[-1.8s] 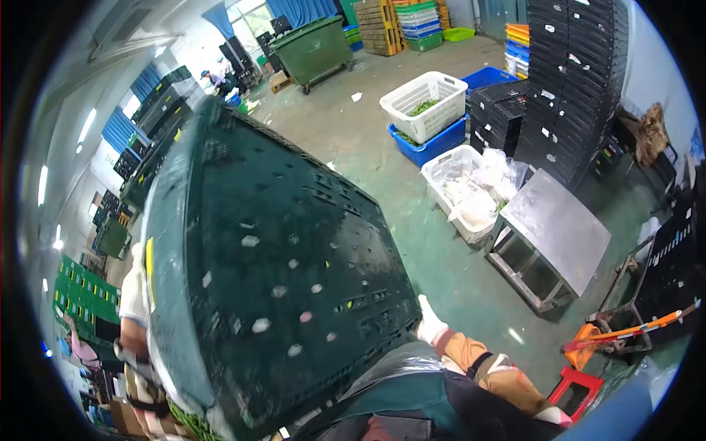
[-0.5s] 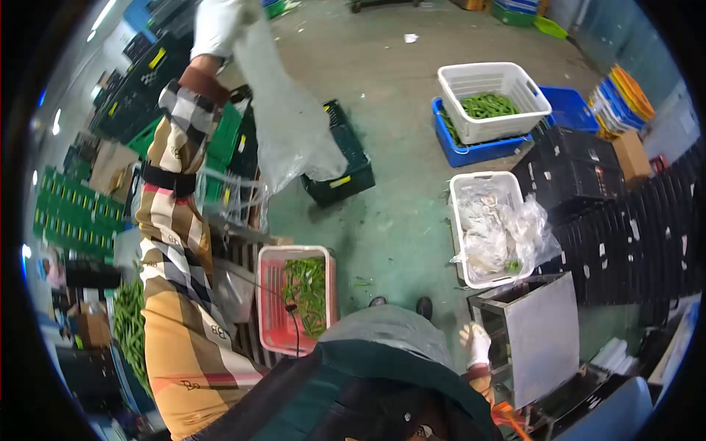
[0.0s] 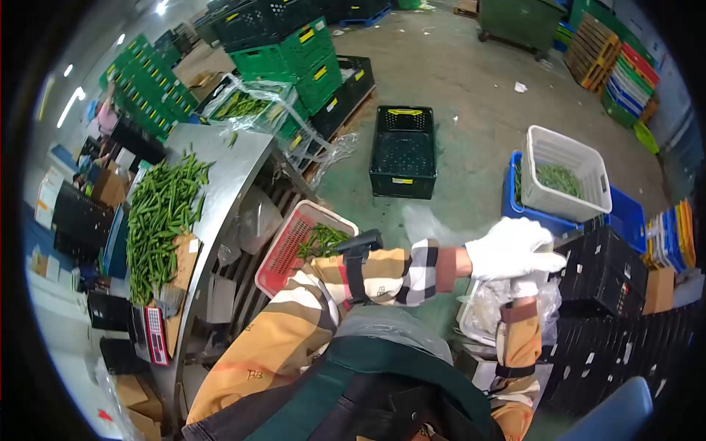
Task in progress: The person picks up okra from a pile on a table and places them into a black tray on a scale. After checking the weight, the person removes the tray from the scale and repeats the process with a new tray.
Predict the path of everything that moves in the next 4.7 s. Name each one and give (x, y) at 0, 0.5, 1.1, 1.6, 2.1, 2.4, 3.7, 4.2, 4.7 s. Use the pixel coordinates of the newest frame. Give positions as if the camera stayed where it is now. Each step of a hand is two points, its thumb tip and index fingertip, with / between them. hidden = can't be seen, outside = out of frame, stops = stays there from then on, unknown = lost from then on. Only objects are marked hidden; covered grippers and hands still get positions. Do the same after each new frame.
clear plastic liner bag: (463, 248) (554, 292) (511, 285) (511, 285) hidden hidden hidden hidden hidden
left hand: (553, 268)/(541, 253) (381, 241)/(377, 255) (342, 281)/(334, 297) (318, 282)/(315, 298) (267, 293)/(278, 304) (285, 318)/(293, 320) (325, 313)/(340, 321) (316, 399)/(325, 397) (304, 409)/(312, 405)
right hand: (522, 245)/(524, 225) (643, 274)/(640, 259) (536, 309)/(542, 300) (460, 283)/(465, 269) (367, 212)/(367, 196) (311, 166)/(307, 158) (230, 192)/(229, 192) (243, 279)/(243, 281) (186, 277)/(183, 272)

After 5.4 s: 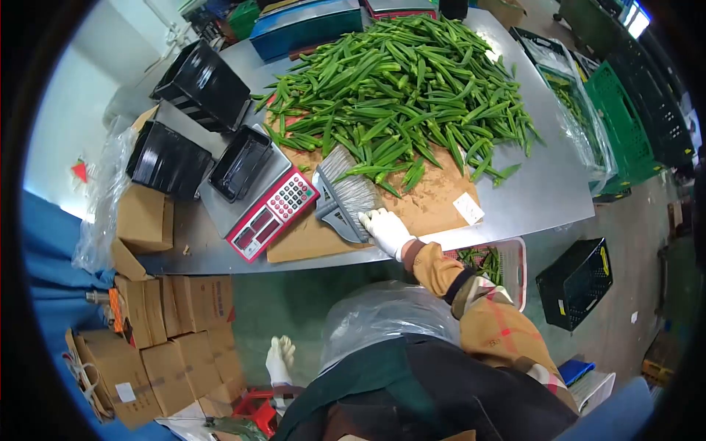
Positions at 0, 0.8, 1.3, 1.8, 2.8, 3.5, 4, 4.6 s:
grey hand brush: (345, 196) (345, 196) (343, 214) (494, 155) (542, 168) stops
white paper label: (469, 208) (469, 208) (469, 208) (469, 208) (509, 275) hidden hidden hidden
left hand: (273, 341)/(284, 339) (312, 230)/(308, 242) (317, 199)/(315, 215) (321, 174)/(323, 183) (339, 195)/(327, 196) (345, 181)/(334, 174) (386, 127)/(377, 107) (365, 214)/(367, 185)
right hand: (370, 235)/(359, 213) (363, 216)/(368, 216) (356, 237)/(368, 237) (512, 147)/(504, 141) (510, 247)/(518, 234) (478, 239)/(483, 225) (395, 141)/(395, 108) (433, 212)/(421, 192)

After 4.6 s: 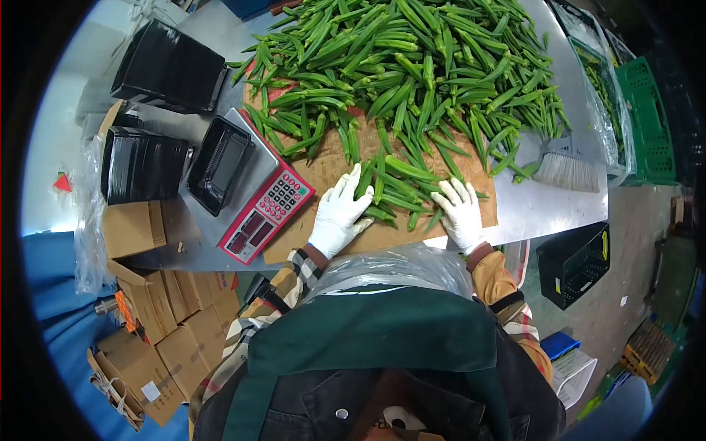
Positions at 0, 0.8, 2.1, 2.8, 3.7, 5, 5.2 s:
bunch of green okra: (403, 182) (400, 175) (430, 202) (286, 202) (151, 185) stops
left hand: (369, 221)/(371, 190) (353, 196)/(336, 177) (366, 217)/(367, 210) (285, 183)/(297, 169) (150, 187)/(157, 180) (173, 193)/(172, 184) (176, 197)/(179, 188)
right hand: (446, 215)/(435, 194) (408, 178)/(418, 148) (456, 159)/(424, 144) (305, 171)/(301, 163) (428, 206)/(426, 201) (240, 179)/(226, 157) (311, 185)/(307, 173)

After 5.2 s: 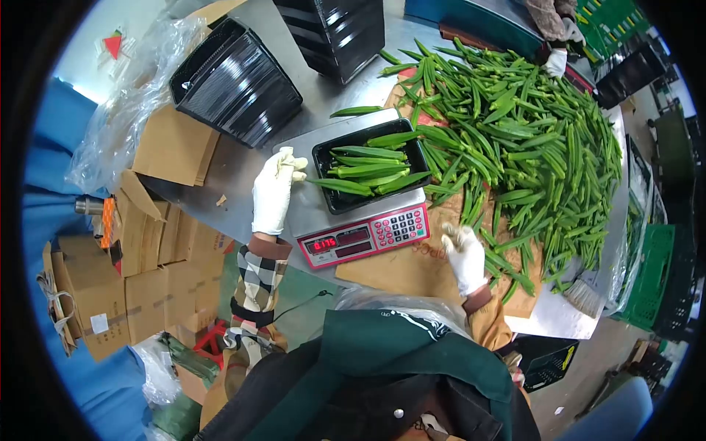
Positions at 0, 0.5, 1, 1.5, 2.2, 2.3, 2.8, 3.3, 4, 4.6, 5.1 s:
black plastic tray: (372, 165) (374, 164) (371, 164) (406, 128) (424, 32) stops
black plastic tray: hidden hidden hidden hidden hidden hidden hidden (303, 64) (336, 177) stops
bunch of green okra: (370, 168) (377, 163) (370, 166) (407, 129) (426, 31) stops
bunch of green okra: hidden hidden hidden hidden hidden hidden hidden hidden (522, 280) (524, 293) (524, 312)
left hand: (289, 162)/(292, 152) (350, 194)/(341, 175) (273, 152)/(276, 148) (365, 127)/(367, 131) (410, 36)/(402, 35) (411, 30)/(402, 19) (204, 75)/(203, 72) (296, 126)/(297, 121) (508, 252)/(511, 238) (506, 244)/(506, 235) (501, 258)/(508, 248)
right hand: (445, 238)/(447, 225) (443, 255)/(445, 252) (445, 253)/(445, 251) (444, 252)/(448, 252) (446, 251)/(447, 252) (445, 251)/(447, 252) (446, 256)/(447, 254) (510, 297)/(513, 289) (545, 293)/(558, 286) (521, 298)/(528, 290) (537, 314)/(531, 304)

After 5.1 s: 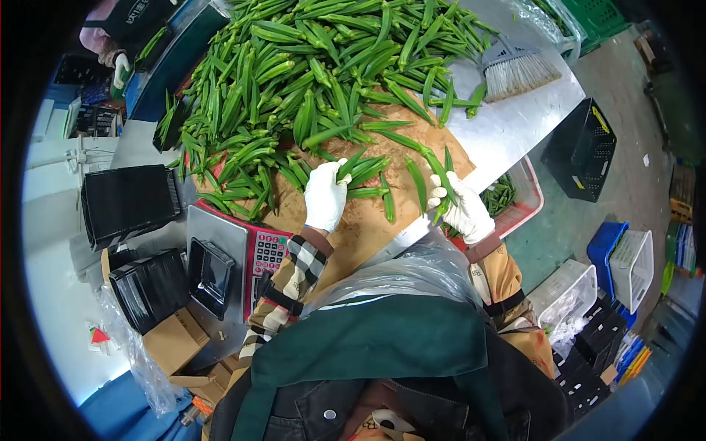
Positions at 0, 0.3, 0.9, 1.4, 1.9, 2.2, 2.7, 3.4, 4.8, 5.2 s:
black plastic tray: (211, 278) (211, 278) (211, 278) (211, 278) (211, 278) (211, 278) (211, 278) (211, 278) (171, 215) (176, 119)
bunch of green okra: (441, 182) (427, 174) (435, 179) (390, 190) (390, 186) (347, 205) (201, 258) (203, 284) (167, 221) (173, 120)
left hand: (350, 178)/(344, 165) (350, 178)/(348, 159) (350, 184)/(345, 177) (334, 184)/(315, 173) (333, 199)/(312, 189) (345, 216)/(337, 197) (190, 280)/(192, 260) (166, 323)/(169, 311) (169, 247)/(173, 248) (171, 150)/(173, 154)
right hand: (451, 173)/(434, 170) (430, 172)/(426, 166) (432, 186)/(433, 173) (391, 203)/(400, 178) (380, 191)/(374, 188) (353, 211)/(345, 198) (199, 268)/(197, 253) (363, 185)/(356, 164) (323, 193)/(308, 177) (327, 194)/(309, 174)

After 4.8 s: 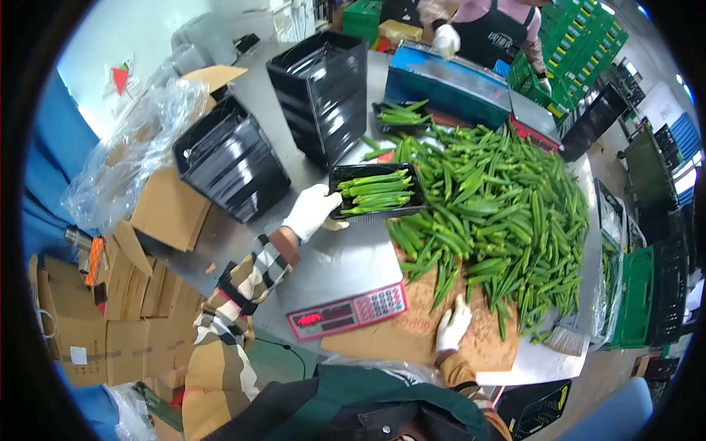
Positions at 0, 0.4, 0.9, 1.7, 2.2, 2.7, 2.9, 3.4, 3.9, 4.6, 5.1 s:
black plastic tray: (377, 191) (421, 133) (402, 134) stops
bunch of green okra: (376, 192) (421, 132) (404, 132) stops
green okra pod: hidden hidden hidden hidden hidden hidden hidden (460, 344) (451, 353) (484, 350) (575, 365)
green okra pod: hidden hidden hidden hidden hidden hidden hidden (450, 328) (447, 325) (466, 319) hidden
left hand: (341, 199)/(338, 202) (394, 140)/(386, 141) (378, 129)/(371, 115) (215, 153)/(211, 146) (456, 277)/(459, 260) (503, 294)/(514, 279) (479, 328)/(491, 316) (434, 312)/(437, 304) (440, 321)/(445, 315) (462, 342)/(468, 319) (484, 366)/(492, 349)
right hand: (451, 311)/(460, 295) (450, 313)/(460, 294) (450, 313)/(460, 295) (451, 313)/(460, 297) (498, 302)/(505, 297) (482, 310)/(488, 304) (479, 337)/(484, 328) (510, 387)/(514, 380) (456, 353)/(458, 342) (474, 359)/(473, 348) (561, 370)/(561, 359)

